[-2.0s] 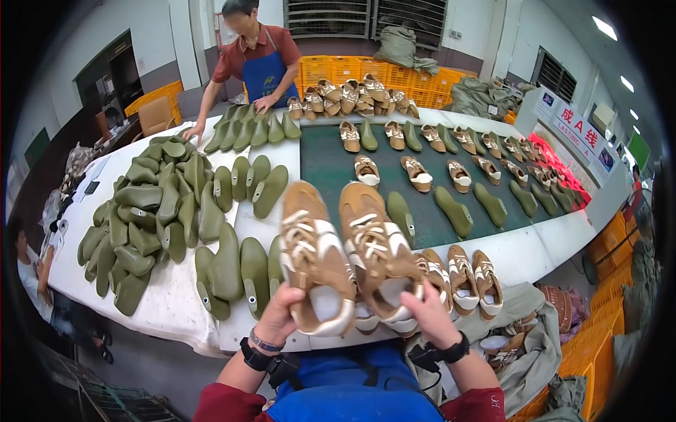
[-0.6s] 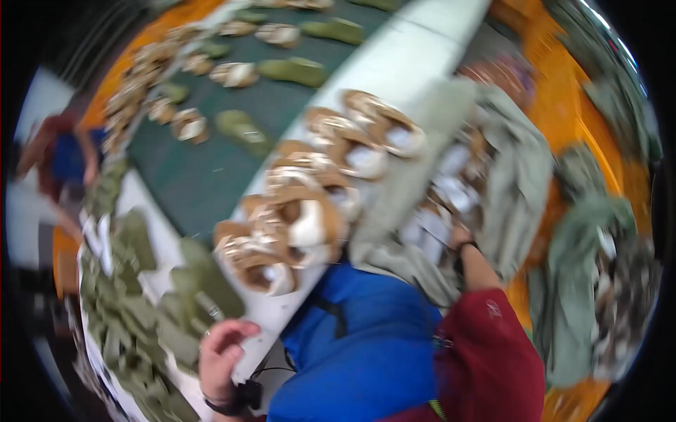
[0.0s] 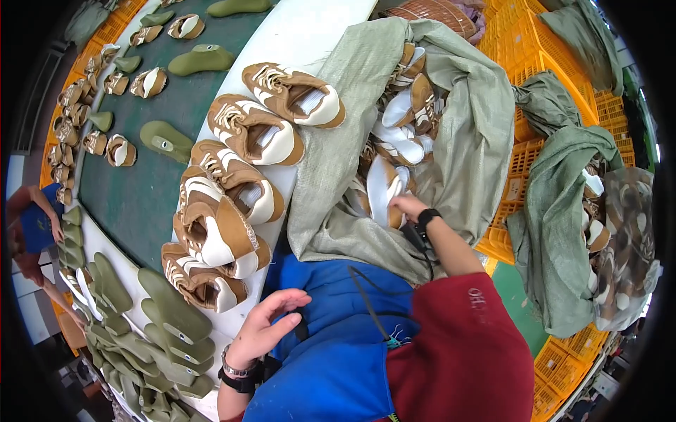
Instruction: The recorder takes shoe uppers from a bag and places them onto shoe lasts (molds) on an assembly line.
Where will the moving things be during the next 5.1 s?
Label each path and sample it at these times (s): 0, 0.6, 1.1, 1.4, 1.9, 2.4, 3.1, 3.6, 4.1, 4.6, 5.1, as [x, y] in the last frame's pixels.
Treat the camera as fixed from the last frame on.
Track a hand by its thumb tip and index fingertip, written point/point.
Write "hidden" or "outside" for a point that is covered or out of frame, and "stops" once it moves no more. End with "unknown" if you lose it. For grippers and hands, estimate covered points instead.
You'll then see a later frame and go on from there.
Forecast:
brown and white shoe upper: [382, 190] [244, 186] [214, 147] [238, 147] stops
brown and white shoe upper: hidden hidden hidden [366, 194] [390, 163] [288, 249] [184, 292] [183, 276] stops
brown and white shoe upper: hidden hidden hidden [393, 209] [393, 209] [392, 203] [391, 199] [410, 145] [242, 226] [117, 295] [84, 292]
left hand: [298, 318]/[303, 295] [286, 291]/[212, 213] [247, 255]/[213, 217] [240, 275]/[209, 244] [272, 291]/[261, 267] [291, 308]/[282, 241] [175, 310]/[169, 297] [165, 307]/[144, 296] [219, 359]/[209, 284] [96, 356]/[94, 337] [118, 352]/[113, 326]
right hand: [391, 204]/[392, 208] [308, 311]/[284, 218] [243, 185]/[225, 177] [379, 169]/[375, 169] [396, 174]/[393, 178] [318, 224]/[288, 222] [396, 200]/[408, 200] [416, 167]/[410, 159] [217, 267]/[179, 274] [365, 126]/[357, 111] [417, 165]/[417, 164]

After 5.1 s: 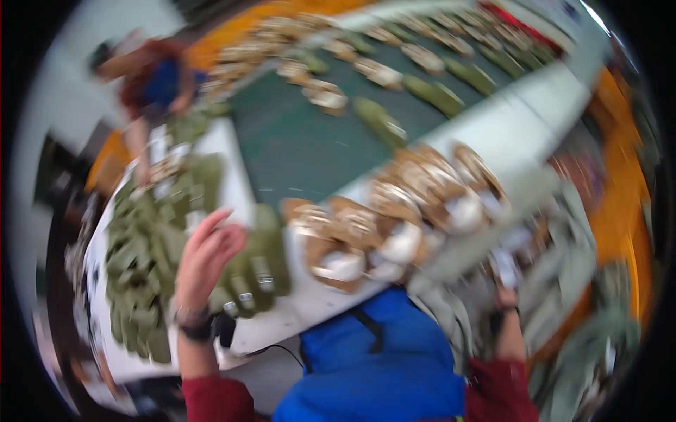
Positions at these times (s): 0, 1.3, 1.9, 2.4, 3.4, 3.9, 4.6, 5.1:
brown and white shoe upper: hidden hidden [570, 244] [329, 315] [233, 240] [246, 259] [245, 256] [290, 240]
brown and white shoe upper: hidden hidden [585, 281] [368, 206] [357, 143] [342, 143] [383, 194] [391, 233]
left hand: [220, 240]/[231, 218] [379, 334]/[388, 317] [401, 339]/[413, 314] [244, 290]/[283, 263] [231, 271]/[208, 243] [223, 269]/[198, 242] [245, 276]/[201, 246] [298, 306]/[294, 287]
right hand: [502, 291]/[502, 291] [441, 286]/[440, 288] [563, 291]/[566, 290] [379, 315]/[354, 307] [324, 254]/[336, 227] [315, 250]/[325, 223] [380, 267]/[373, 246] [324, 301]/[314, 241]

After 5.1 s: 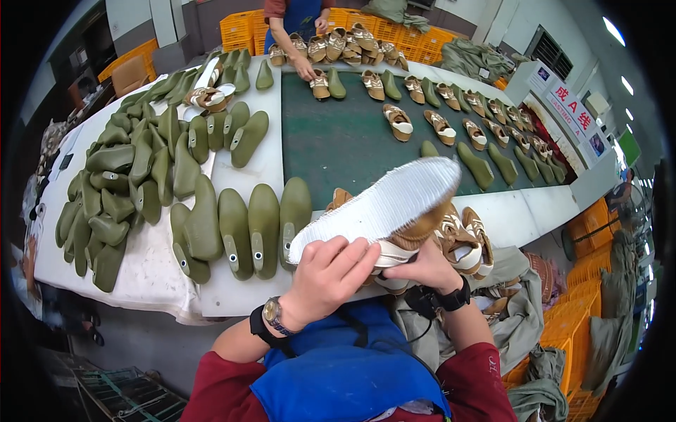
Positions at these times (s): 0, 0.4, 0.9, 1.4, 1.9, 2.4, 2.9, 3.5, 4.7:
brown and white shoe upper: [375, 211] [400, 207] [266, 216] [350, 141] [341, 119] stops
brown and white shoe upper: [399, 251] [403, 247] [393, 226] [385, 211] [380, 200] stops
green plastic shoe last: [296, 216] [296, 216] [296, 216] [296, 216] [296, 216] [296, 216] [298, 217] [398, 140] [390, 156]
green plastic shoe last: [263, 230] [263, 230] [263, 230] [263, 230] [263, 230] [263, 230] [263, 230] [263, 230] [305, 161]
left hand: [358, 269]/[372, 248] [358, 278]/[339, 216] [260, 238]/[278, 217] [270, 257]/[261, 234] [260, 263]/[248, 241] [258, 249]/[240, 226] [249, 243]/[237, 228] [245, 250]/[234, 235] [311, 173]/[299, 157]
right hand: [386, 271]/[384, 222] [410, 217]/[403, 192] [293, 255]/[293, 203] [345, 147]/[349, 138] [336, 185]/[330, 176] [339, 213]/[330, 199] [294, 248]/[296, 240] [412, 136]/[420, 137] [495, 216]/[489, 202]

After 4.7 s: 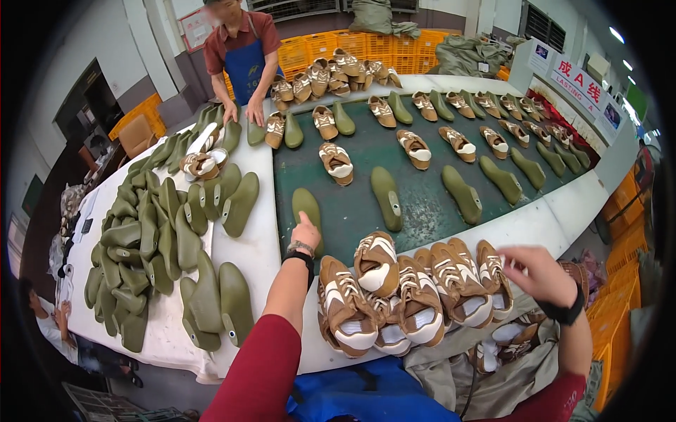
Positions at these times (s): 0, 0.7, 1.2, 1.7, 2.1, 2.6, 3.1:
brown and white shoe upper: [376, 262] [373, 242] [282, 186] [294, 173] stops
green plastic shoe last: [306, 216] [324, 210] stops
grey-green woven sack: [486, 353] [486, 353] [486, 353] [486, 353] [486, 353] [503, 377] [495, 382]
left hand: [314, 229]/[299, 213] [371, 263]/[365, 249] [287, 200]/[282, 194] [303, 219]/[299, 202] outside/[418, 411] [443, 399]/[465, 383] [488, 415]/[492, 411]
right hand: [509, 272]/[501, 256] [478, 369]/[475, 361] [430, 342]/[435, 344] [519, 376]/[524, 372] [546, 376]/[558, 375] outside/[470, 416] [541, 398]/[542, 393]

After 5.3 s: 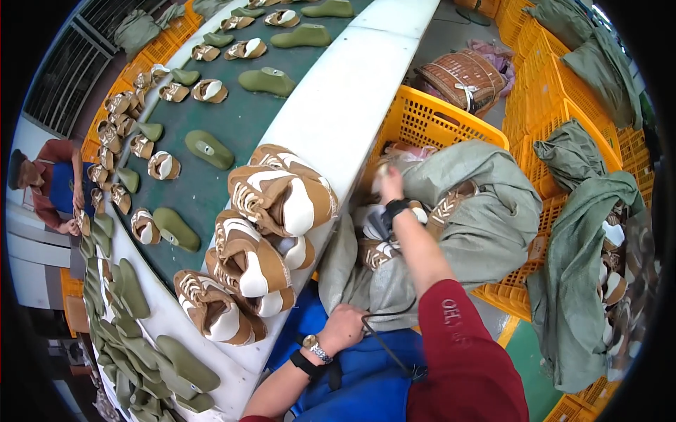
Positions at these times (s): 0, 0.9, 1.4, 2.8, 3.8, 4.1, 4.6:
grey-green woven sack: [433, 232] [434, 241] [427, 246] stops
brown and white shoe upper: [382, 179] [320, 136] stops
brown and white shoe upper: [375, 222] [388, 221] [400, 250] [352, 253] [325, 140] [324, 147] [231, 307]
brown and white shoe upper: hidden hidden hidden [471, 223] [380, 143] [380, 150] [304, 147]
left hand: [360, 326]/[365, 321] [370, 329]/[378, 306] [383, 306]/[369, 264] [358, 332]/[353, 278] [350, 299]/[353, 269] [351, 304]/[339, 264] [257, 365]/[224, 337]
right hand: [377, 170]/[381, 166] [408, 219]/[407, 209] [438, 201]/[417, 209] [474, 246]/[431, 265] [355, 151]/[332, 147] [377, 142]/[352, 132] [417, 232]/[408, 227]

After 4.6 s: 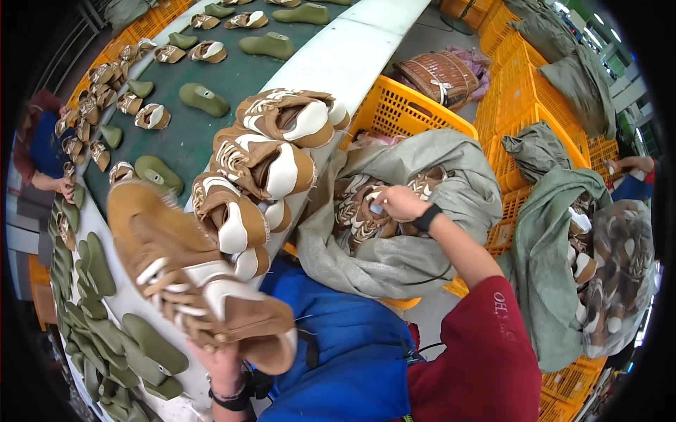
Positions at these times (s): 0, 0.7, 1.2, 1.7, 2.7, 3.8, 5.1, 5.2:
brown and white shoe upper: [201, 276] [102, 279] [129, 321] [141, 313] [149, 306] [162, 313] [102, 354] hidden
brown and white shoe upper: [372, 206] [442, 105] [400, 34] [342, 25] [317, 79] stops
brown and white shoe upper: [425, 185] [425, 185] [425, 185] [425, 185] [410, 187] [434, 173] [142, 323] hidden
left hand: [232, 332]/[196, 303] [182, 347]/[160, 317] [167, 356]/[145, 341] [182, 352]/[150, 332] [172, 349]/[132, 332] [171, 358]/[127, 328] [136, 366]/[130, 347] unknown
right hand: [385, 208]/[377, 203] [451, 123]/[442, 122] [422, 52]/[410, 50] [366, 31]/[344, 31] [400, 163]/[401, 163] [478, 158]/[470, 157] [239, 223]/[210, 226] [384, 163]/[379, 170]

